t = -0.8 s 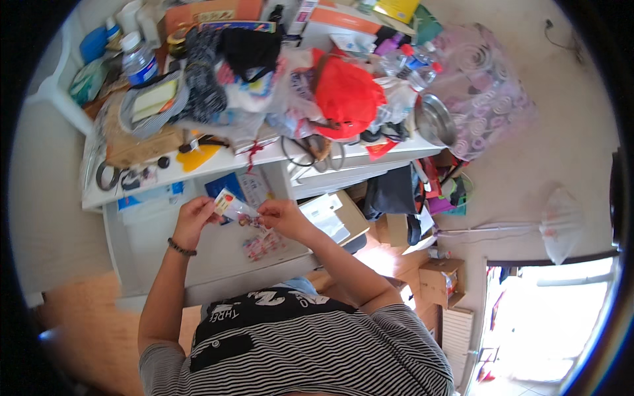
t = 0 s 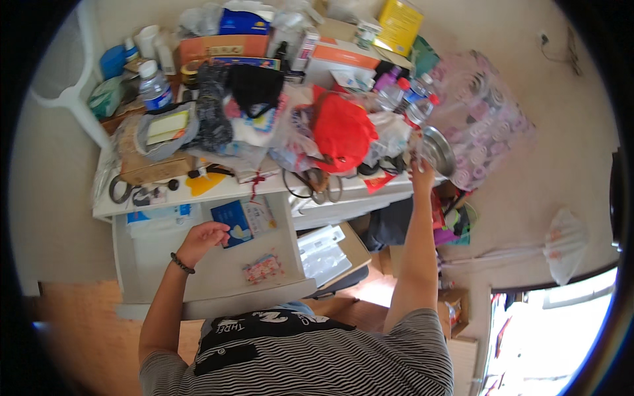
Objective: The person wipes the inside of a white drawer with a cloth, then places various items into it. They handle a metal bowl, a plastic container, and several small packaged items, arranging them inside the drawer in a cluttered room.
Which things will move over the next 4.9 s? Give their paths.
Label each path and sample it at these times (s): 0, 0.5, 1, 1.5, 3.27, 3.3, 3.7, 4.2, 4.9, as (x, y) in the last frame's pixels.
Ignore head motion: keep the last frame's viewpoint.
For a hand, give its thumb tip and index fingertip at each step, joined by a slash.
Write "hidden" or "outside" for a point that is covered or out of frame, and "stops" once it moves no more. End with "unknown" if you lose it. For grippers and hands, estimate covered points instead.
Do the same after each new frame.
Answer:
bundle of dark grey knit gloves with orange cuffs: (212, 107) (212, 107) (219, 83) (247, 184) (255, 221) stops
yellow sticky note pad: (167, 127) (167, 127) (167, 127) (167, 127) (208, 169) (211, 190) (236, 276) (210, 253) (210, 253)
grey striped fabric pouch: (166, 141) (166, 141) (166, 141) (166, 141) (116, 159) (111, 165) (155, 231) (169, 242) (212, 255)
carded pack of white hooks: (179, 134) (179, 134) (179, 134) (179, 134) (111, 122) (110, 121) (157, 199) (173, 219) (231, 244)
left hand: (222, 232)/(227, 229) (187, 145)/(186, 136) (211, 71)/(210, 74) (233, 197)/(235, 179) (115, 167)/(106, 162) (107, 171)/(97, 168) (135, 226)/(131, 225) (156, 240)/(151, 238) (212, 266)/(209, 245)
right hand: (414, 162)/(422, 157) (424, 164)/(431, 157) (278, 183)/(274, 174) (240, 203)/(246, 179) (240, 169)/(229, 168) (246, 190)/(235, 186) (260, 277)/(254, 274) (271, 263)/(265, 253) (228, 250)/(225, 225)

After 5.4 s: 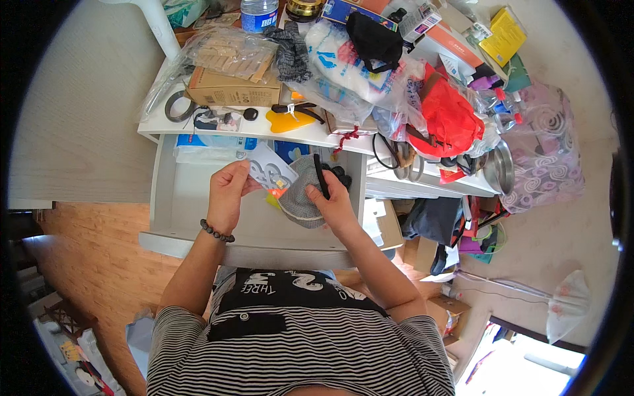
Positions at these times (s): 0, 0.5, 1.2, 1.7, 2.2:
grey striped fabric pouch: (304, 194) (294, 203) (283, 210) (310, 197) (322, 205)
carded pack of white hooks: (270, 169) (280, 170) (284, 166) (240, 161) (235, 215)
left hand: (246, 163)/(257, 165) (260, 164)/(268, 165) (263, 164)/(268, 161) (229, 168)/(232, 162) (226, 208)/(231, 205)
right hand: (306, 189)/(310, 176) (299, 188)/(303, 190) (286, 198)/(289, 193) (316, 195)/(317, 191) (327, 206)/(331, 202)

